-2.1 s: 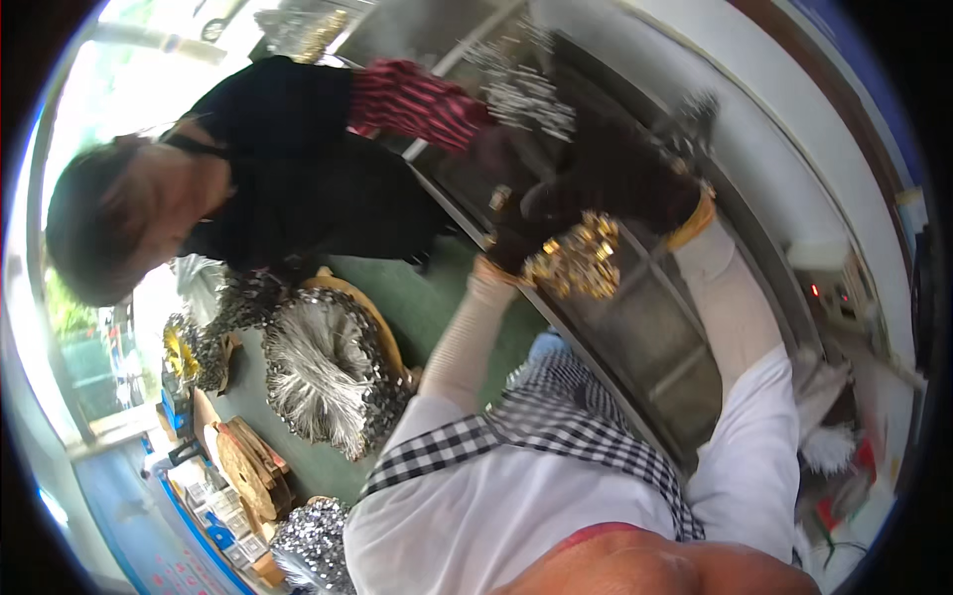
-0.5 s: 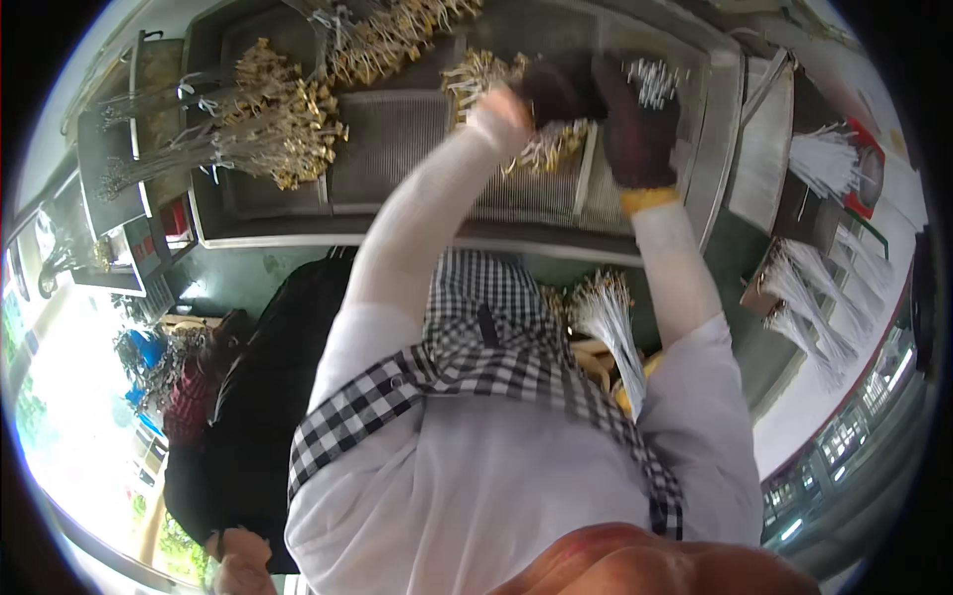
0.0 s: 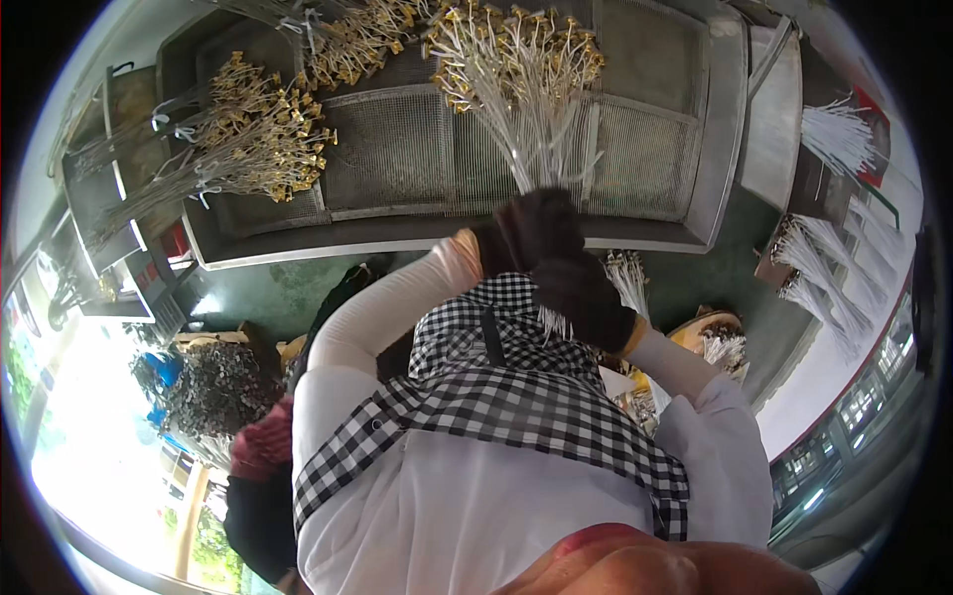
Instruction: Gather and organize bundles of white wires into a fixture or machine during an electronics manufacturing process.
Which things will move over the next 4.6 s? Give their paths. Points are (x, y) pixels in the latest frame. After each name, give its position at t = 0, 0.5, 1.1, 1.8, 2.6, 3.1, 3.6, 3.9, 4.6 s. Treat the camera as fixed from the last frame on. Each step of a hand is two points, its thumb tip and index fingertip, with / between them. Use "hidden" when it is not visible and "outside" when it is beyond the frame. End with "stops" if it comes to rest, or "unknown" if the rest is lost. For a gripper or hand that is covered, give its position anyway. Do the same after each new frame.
bundle of white wires with gold tips: (533, 141) (544, 190) (546, 198) (543, 200) (529, 205) (531, 205) (525, 194) (530, 198) (539, 200)
left hand: (579, 257)/(579, 243) (571, 302)/(563, 298) (565, 299)/(566, 297) (584, 301)/(584, 293) (538, 303)/(540, 301) (532, 305)/(536, 300) (543, 274)/(557, 270) (558, 158)/(565, 146) (546, 180)/(552, 169)
right hand: (550, 304)/(542, 293) (592, 308)/(584, 288) (590, 272)/(587, 249) (595, 249)/(605, 227) (565, 280)/(583, 266) (578, 262)/(591, 247) (568, 138)/(568, 138) (543, 131)/(544, 125) (572, 153)/(571, 154)

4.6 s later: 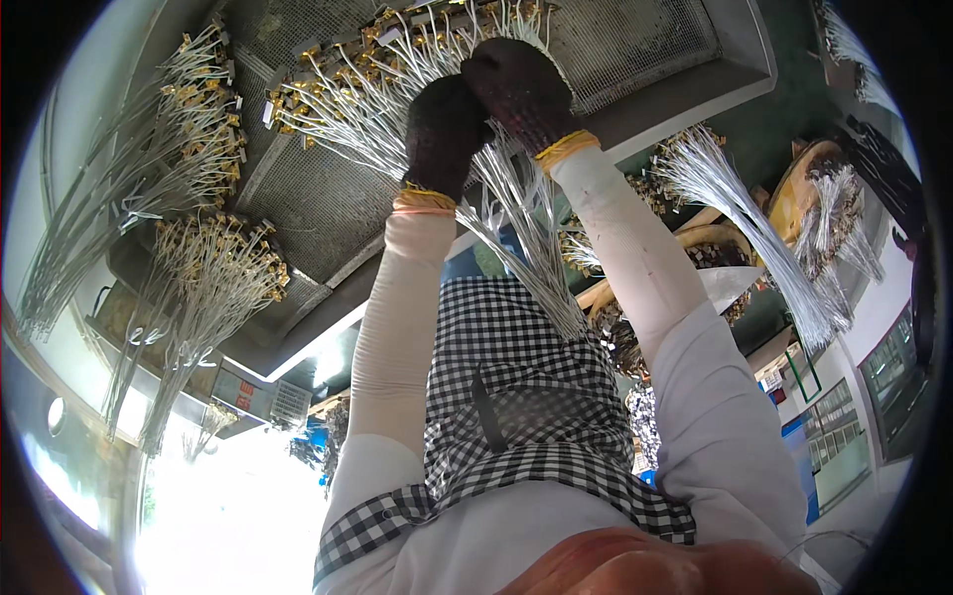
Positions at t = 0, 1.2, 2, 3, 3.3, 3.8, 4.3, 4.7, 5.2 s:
bundle of white wires with gold tips: (479, 156) (463, 153) (460, 167) (468, 178) (456, 156) (392, 117) (327, 98) (375, 106) (375, 105)
left hand: (478, 120)/(473, 101) (496, 118)/(490, 94) (440, 184)/(455, 182) (386, 161)/(413, 140) (413, 151)/(455, 136) (462, 113)/(494, 111) (367, 129)/(309, 125) (395, 136)/(383, 125) (393, 129)/(364, 126)
right hand: (465, 68)/(475, 65) (491, 62)/(487, 51) (539, 272)/(534, 248) (518, 286)/(520, 235) (526, 321)/(562, 255) (459, 320)/(446, 219) (419, 234)/(421, 253) (440, 230)/(419, 243) (435, 238)/(416, 250)

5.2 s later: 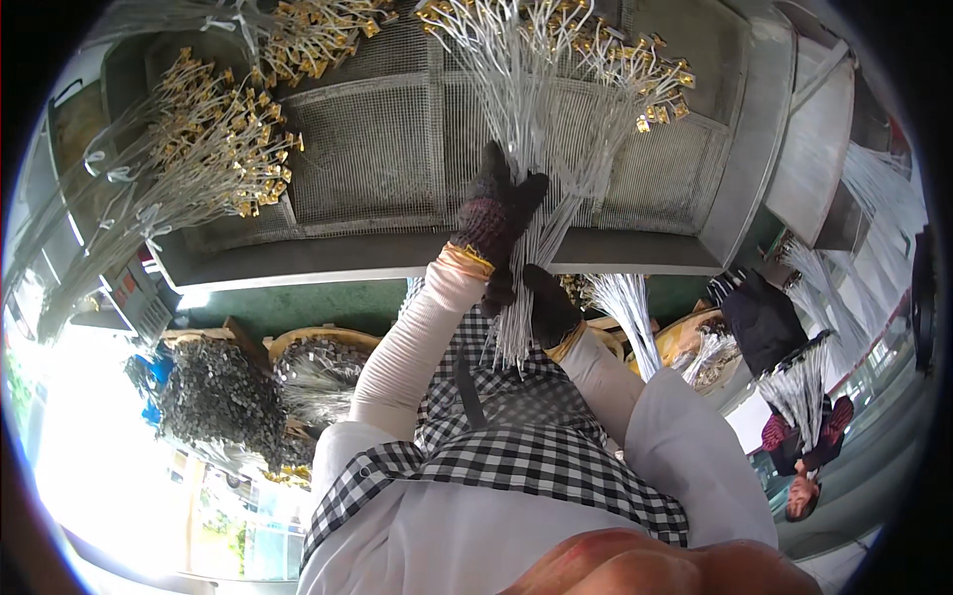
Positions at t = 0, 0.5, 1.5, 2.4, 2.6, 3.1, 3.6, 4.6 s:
bundle of white wires with gold tips: (543, 156) (547, 155) (531, 172) (523, 178) (518, 182) (510, 185) (508, 187) (515, 186)
left hand: (543, 181)/(498, 147) (558, 165)/(506, 136) (425, 118)/(421, 107) (429, 110)/(411, 117) (413, 120)/(420, 126) (400, 137)/(407, 130) (401, 141)/(405, 133) (418, 143)/(415, 127)
right hand: (526, 271)/(500, 269) (547, 265)/(511, 261) (532, 292)/(507, 290) (525, 293)/(507, 296) (526, 293)/(514, 297) (524, 292)/(503, 292) stops

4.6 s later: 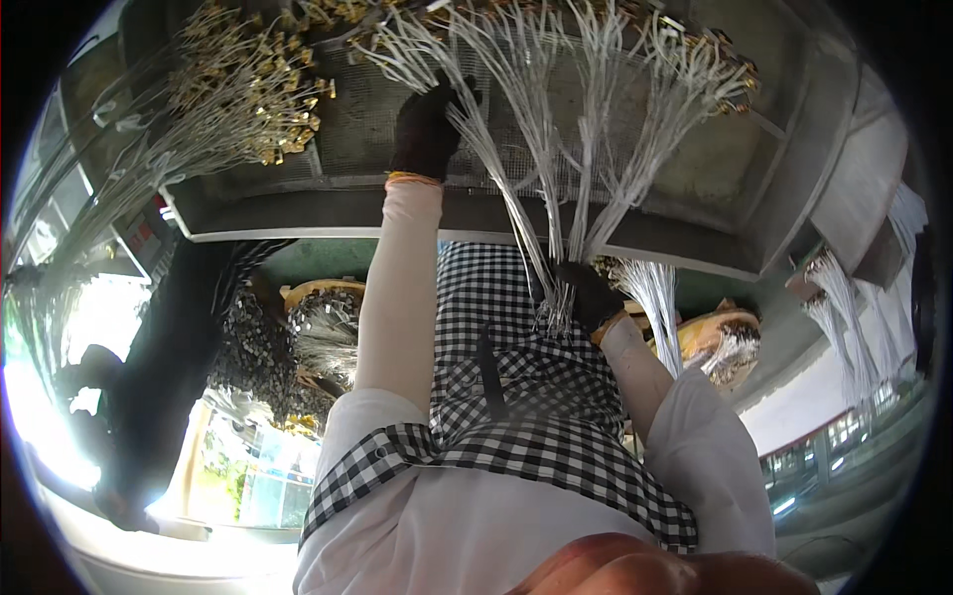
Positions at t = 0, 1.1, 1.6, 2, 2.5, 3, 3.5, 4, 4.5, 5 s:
bundle of white wires with gold tips: (563, 156) (571, 156) (546, 166) (551, 166) (558, 160) (554, 164) (554, 165) (554, 166) (565, 176) (557, 162)
left hand: (459, 99)/(457, 83) (546, 88)/(543, 47) (465, 105)/(445, 77) (475, 109)/(455, 78) (617, 84)/(576, 61) (546, 89)/(558, 73) (532, 82)/(553, 60) (533, 81)/(548, 61) (658, 113)/(630, 82) (592, 85)/(599, 84)
right hand: (558, 270)/(540, 268) (547, 266)/(533, 254) (554, 272)/(542, 267) (553, 273)/(545, 270) (553, 272)/(543, 266) (546, 278)/(538, 267) (550, 278)/(541, 261) (549, 276)/(539, 261) (543, 271)/(531, 264) (536, 279)/(524, 260)

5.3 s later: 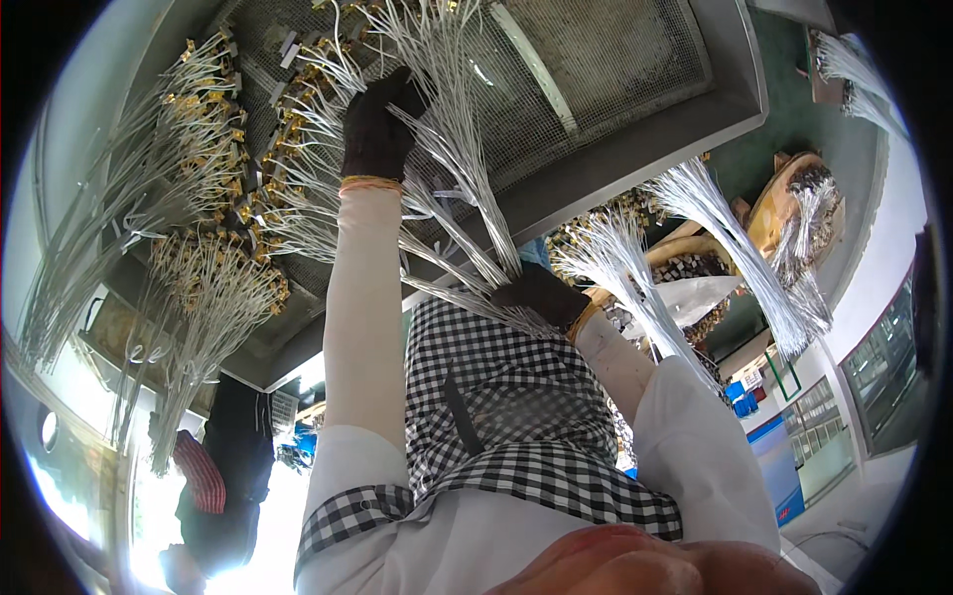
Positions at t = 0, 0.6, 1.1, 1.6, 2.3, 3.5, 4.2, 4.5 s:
bundle of white wires with gold tips: (429, 181) (438, 185) (448, 181) (454, 178) (467, 188) (462, 173) (467, 165) (477, 161)
left hand: (401, 86)/(402, 79) (398, 83)/(412, 78) (396, 86)/(411, 80) (388, 97)/(403, 91) (446, 76)/(457, 79) (434, 81)/(441, 77) (436, 85)/(447, 73) (442, 87)/(445, 75)
right hand: (495, 299)/(488, 287) (520, 252)/(554, 210) (489, 37)/(510, 1) (511, 38)/(505, 12) (552, 42)/(540, 37) (541, 51)/(539, 40) (552, 55)/(552, 42) (557, 61)/(561, 42)

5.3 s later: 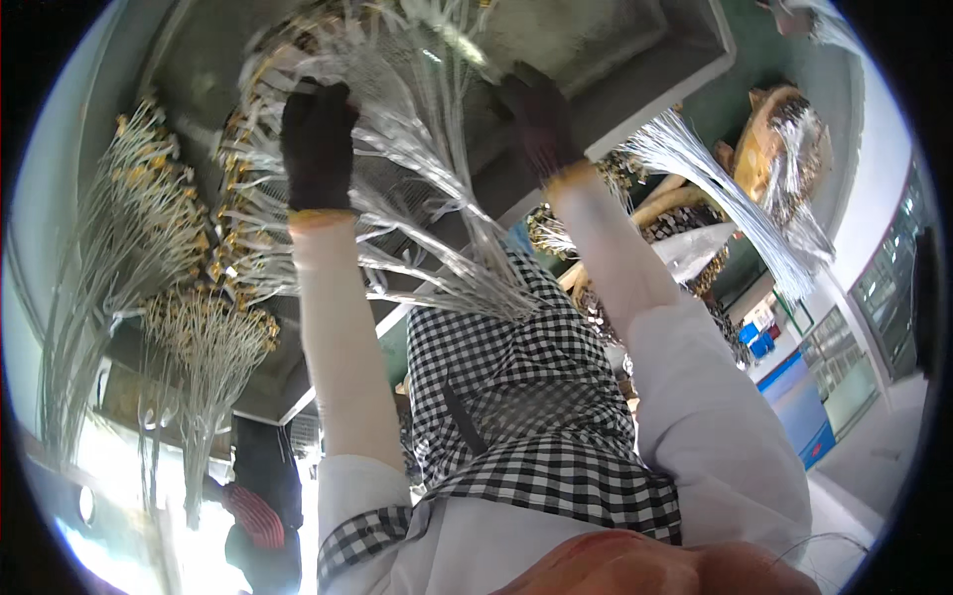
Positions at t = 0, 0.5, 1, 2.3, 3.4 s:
bundle of white wires with gold tips: (402, 186) (392, 181) (368, 210) (801, 332) (858, 256)
left hand: (350, 119)/(346, 103) (390, 239)/(417, 215) (359, 202)/(381, 159) (794, 340)/(786, 343) (857, 250)/(844, 241)
right hand: (511, 96)/(515, 74) (501, 295)/(528, 230) (501, 333)/(490, 309) (759, 427)/(759, 406) (866, 275)/(865, 266)

